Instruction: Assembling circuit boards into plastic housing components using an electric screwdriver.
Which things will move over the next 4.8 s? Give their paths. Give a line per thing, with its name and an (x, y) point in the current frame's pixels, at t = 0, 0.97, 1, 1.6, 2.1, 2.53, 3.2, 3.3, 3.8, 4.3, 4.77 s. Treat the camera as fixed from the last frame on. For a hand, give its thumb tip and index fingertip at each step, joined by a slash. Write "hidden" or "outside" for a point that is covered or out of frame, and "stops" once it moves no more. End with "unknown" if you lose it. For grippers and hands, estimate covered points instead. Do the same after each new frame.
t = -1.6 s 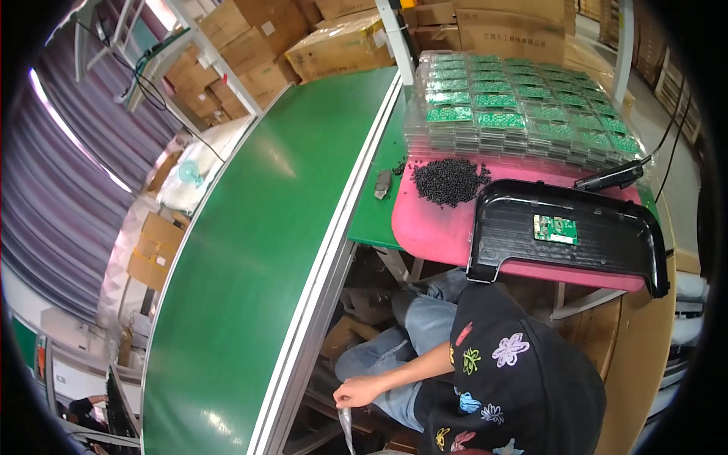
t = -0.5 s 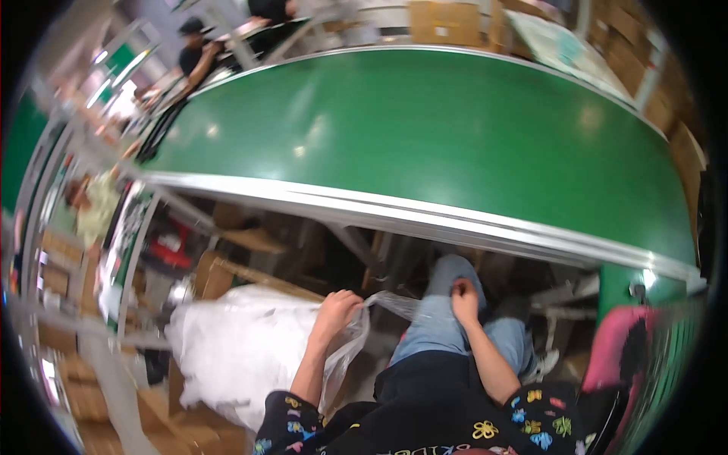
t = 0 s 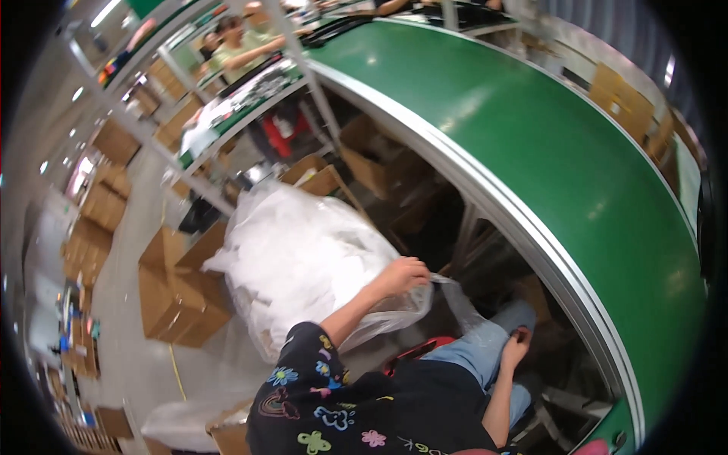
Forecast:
clear plastic bag of white foam wraps: (318, 267) (311, 271) (312, 271) (316, 271) (318, 276) (318, 274) (322, 269) (314, 270) (314, 278) (311, 284) (310, 267)
left hand: (426, 284)/(426, 281) (481, 292)/(482, 284) (480, 292)/(483, 280) (421, 288)/(415, 271) (461, 299)/(464, 285) (417, 289)/(418, 270) (371, 293)/(361, 274) (372, 295)/(361, 275) (384, 302)/(373, 290) (384, 314)/(384, 304) (359, 352)/(366, 344)
right hand: (517, 331)/(519, 328) (517, 332)/(519, 328) (517, 332)/(519, 329) (514, 334)/(513, 332) (513, 333)/(511, 331) (510, 331)/(509, 327) (516, 340)/(519, 335) (515, 343)/(518, 338) (521, 354)/(520, 352) (527, 379)/(523, 379) (513, 401)/(516, 400)

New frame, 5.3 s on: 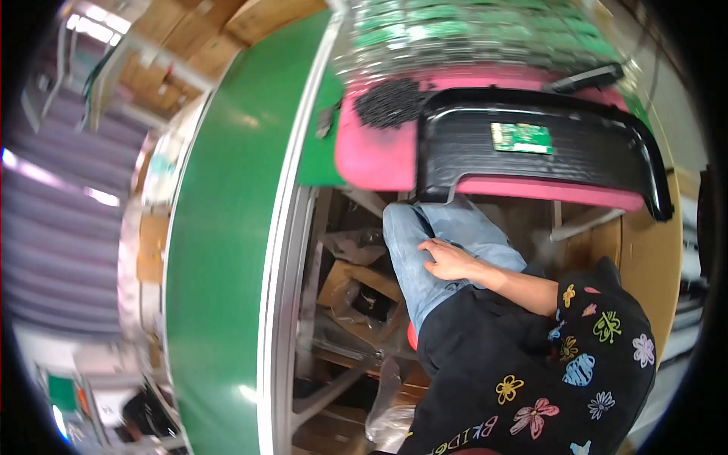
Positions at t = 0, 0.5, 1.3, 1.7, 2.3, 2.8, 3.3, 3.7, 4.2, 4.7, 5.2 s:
left hand: (393, 393)/(400, 383) (308, 355)/(310, 356) (482, 148)/(492, 141) (480, 153)/(492, 149) (485, 155)/(490, 148) (476, 153)/(485, 145) stops
right hand: (429, 261)/(424, 241) (346, 440)/(347, 428) (522, 235)/(535, 211) (557, 241)/(550, 222) (506, 56)/(501, 38) stops

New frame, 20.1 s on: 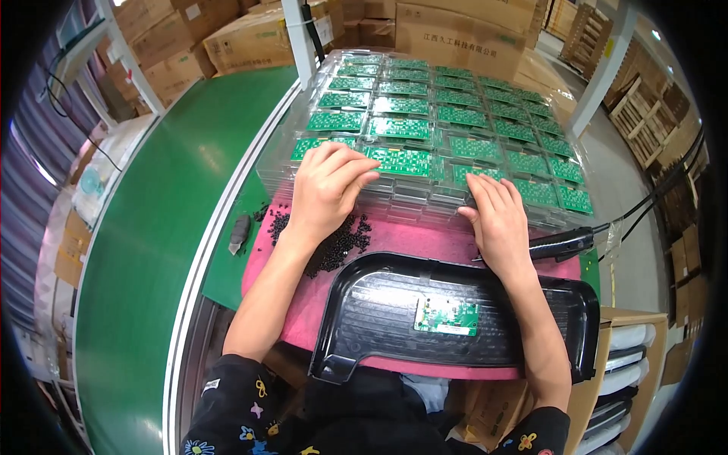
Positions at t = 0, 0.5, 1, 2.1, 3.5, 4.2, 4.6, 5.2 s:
left hand: (373, 181)/(375, 163) (382, 197)/(381, 176) (354, 162)/(351, 151) (335, 163)/(334, 138) (343, 160)/(336, 135) (361, 179)/(355, 144) (356, 173)/(345, 140) (332, 163)/(315, 134)

